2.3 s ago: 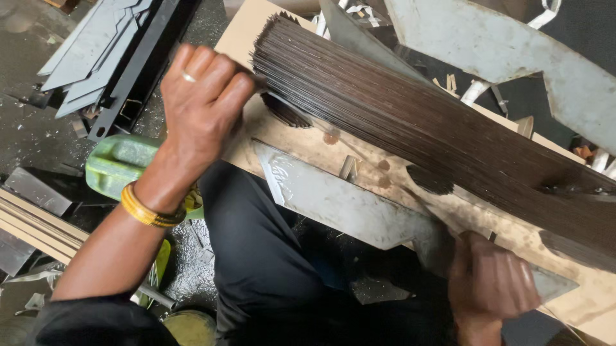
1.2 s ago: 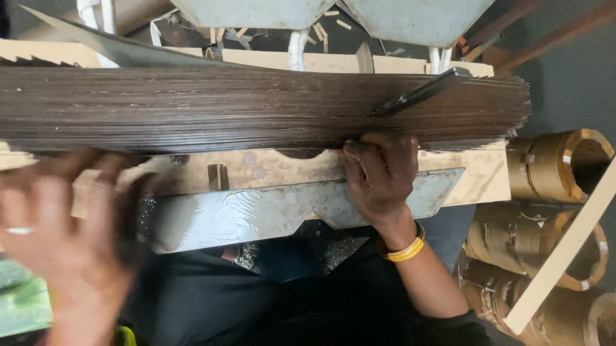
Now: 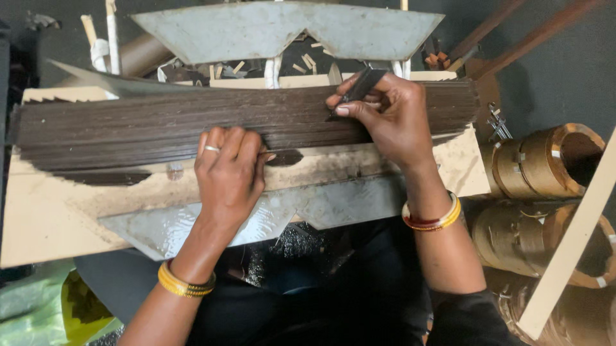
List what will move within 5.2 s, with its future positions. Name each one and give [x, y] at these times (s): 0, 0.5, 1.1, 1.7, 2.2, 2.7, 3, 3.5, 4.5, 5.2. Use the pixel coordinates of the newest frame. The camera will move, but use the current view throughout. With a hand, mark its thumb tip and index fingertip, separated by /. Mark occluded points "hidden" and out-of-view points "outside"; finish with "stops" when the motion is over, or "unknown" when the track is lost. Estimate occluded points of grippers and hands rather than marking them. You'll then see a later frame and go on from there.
dark flat steel knife: [356, 91] [356, 189] [347, 201] [463, 174] [355, 168] [347, 153] [331, 192] [328, 190] [347, 84] [347, 84]
left hand: [267, 151]/[257, 148] [259, 151]/[257, 145] [265, 155]/[261, 153] [261, 170]/[265, 162] [258, 151]/[256, 149] [267, 148]/[261, 146] [265, 154]/[266, 149] [270, 152]/[270, 150] [132, 181]/[132, 176] [145, 180]/[144, 184]
right hand: [342, 103]/[352, 73] [349, 177]/[354, 168] [337, 198]/[337, 195] [465, 166]/[480, 157] [344, 172]/[346, 164] [336, 158]/[334, 157] [320, 185]/[324, 187] [317, 187]/[324, 187] [363, 155]/[367, 149] [354, 147]/[355, 153]

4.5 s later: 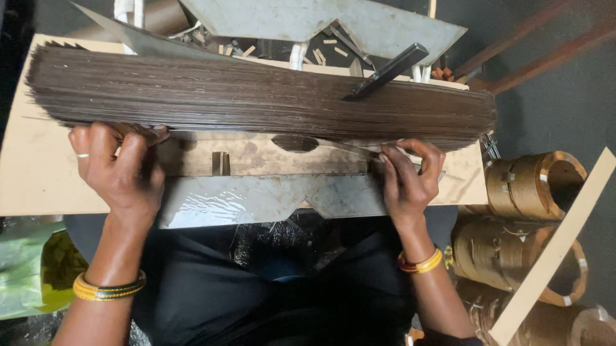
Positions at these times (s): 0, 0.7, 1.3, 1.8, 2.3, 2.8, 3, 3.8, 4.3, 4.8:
thin grey notched metal sheet: [303, 188] [303, 188] [303, 188] [306, 187] [310, 188] [310, 193] [311, 169] [299, 152] [297, 160] [297, 148]
left hand: [152, 148]/[155, 143] [165, 149]/[165, 152] [178, 158]/[179, 146] [292, 225]/[284, 176] [277, 201]/[288, 189] [270, 219]/[282, 194] [268, 198]/[279, 170] [293, 152]/[297, 147] [280, 171]/[285, 158] [289, 157]/[291, 152]
right hand: [386, 152]/[393, 146] [376, 144]/[377, 150] [380, 152]/[375, 152] [323, 215]/[337, 173] [345, 203]/[365, 177] [493, 172]/[486, 158] [502, 144]/[506, 137] [488, 149]/[488, 139] [487, 151]/[486, 160] [481, 151]/[482, 155]

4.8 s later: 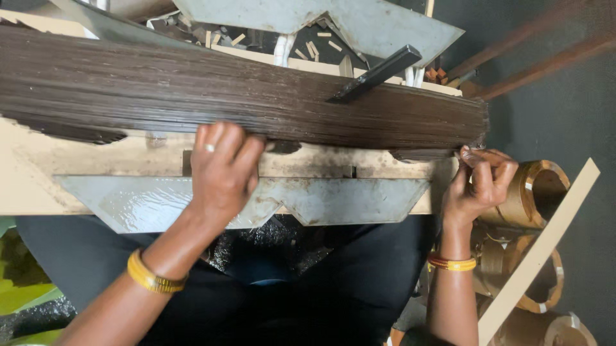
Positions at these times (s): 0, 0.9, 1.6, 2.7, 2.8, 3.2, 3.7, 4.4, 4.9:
left hand: [259, 151]/[261, 145] [138, 131]/[137, 131] [262, 215]/[251, 167] [267, 219]/[255, 175] [268, 218]/[254, 175] [268, 219]/[255, 171] [266, 205]/[271, 177] [266, 216]/[256, 169] [269, 218]/[265, 171]
right hand: [462, 154]/[462, 159] [409, 154]/[411, 151] [310, 209]/[329, 167] [299, 218]/[306, 172] [298, 218]/[306, 171] [286, 218]/[305, 166] [294, 210]/[317, 177] [298, 216]/[307, 171] [292, 224]/[310, 179]

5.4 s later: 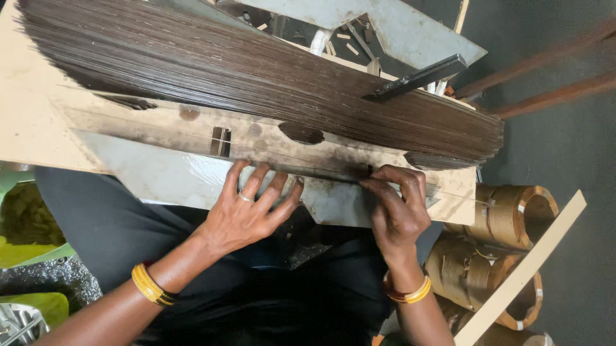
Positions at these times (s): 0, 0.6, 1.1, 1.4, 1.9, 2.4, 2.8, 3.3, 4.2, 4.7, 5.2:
dark flat steel knife: [416, 79] [416, 79] [416, 79] [416, 79] [416, 79] [416, 79] [416, 79] [419, 85] [383, 174] [397, 163] [402, 189]
thin grey notched metal sheet: [308, 183] [289, 187] [287, 189] [265, 143] [281, 116] [295, 126] [322, 135] [322, 130] hidden hidden hidden
left hand: [286, 204]/[297, 184] [248, 187]/[253, 170] [83, 154]/[77, 144] [48, 72]/[27, 67] outside [125, 103]/[102, 70] [292, 135]/[296, 131] [296, 126]/[299, 121] [297, 124]/[299, 118] stops
right hand: [379, 196]/[367, 179] [359, 205]/[359, 204] [343, 201]/[349, 207] [329, 172]/[338, 174] [356, 131]/[366, 136] [368, 143]/[375, 145] [376, 144]/[374, 147] [396, 93]/[407, 76] [378, 166]/[383, 157] [383, 160]/[387, 148] [410, 202]/[394, 183]

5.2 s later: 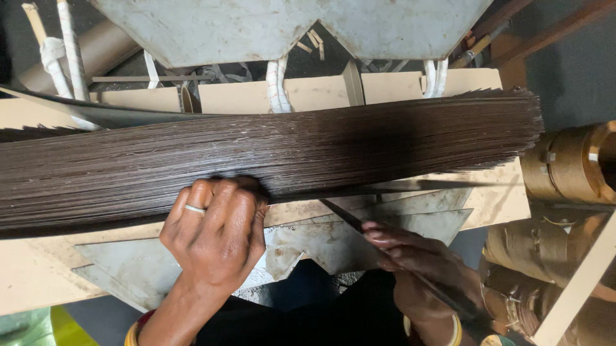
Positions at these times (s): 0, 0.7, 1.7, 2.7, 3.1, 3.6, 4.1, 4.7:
dark flat steel knife: [399, 261] [394, 210] [356, 261] [352, 257] [477, 281] [368, 132] stops
left hand: [257, 198]/[250, 205] [256, 201]/[248, 206] [255, 211]/[245, 219] [260, 204]/[250, 217] [255, 213]/[243, 222] [37, 259]/[29, 264] [71, 235]/[64, 243] [97, 236]/[91, 231]
right hand: [412, 279]/[385, 258] [368, 220]/[370, 209] [351, 274]/[352, 270] [354, 268]/[349, 269] [454, 273]/[469, 286] [374, 191]/[407, 166] [375, 183]/[378, 194] [380, 175]/[382, 187]

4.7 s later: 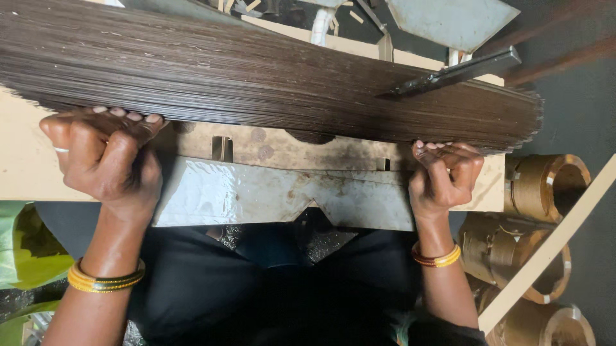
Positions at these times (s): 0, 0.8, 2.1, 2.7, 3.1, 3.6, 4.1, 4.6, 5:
thin grey notched metal sheet: [312, 185] [312, 182] [310, 185] [336, 155] [338, 148] [333, 152] [334, 137] [312, 143] [319, 139]
left hand: [151, 141]/[152, 132] [284, 197]/[273, 156] [265, 215]/[280, 191] [313, 184]/[321, 162] [320, 163]/[328, 155] [344, 174]/[351, 155] [352, 150]/[372, 134] [314, 150]/[320, 143] [319, 149]/[319, 141]
right hand: [416, 143]/[417, 152] [341, 220]/[362, 172] [535, 181]/[539, 178] [541, 163]/[544, 165] [542, 159]/[550, 159] [554, 150]/[555, 156] [535, 163]/[541, 167] [506, 170]/[512, 172] [502, 169]/[516, 160]

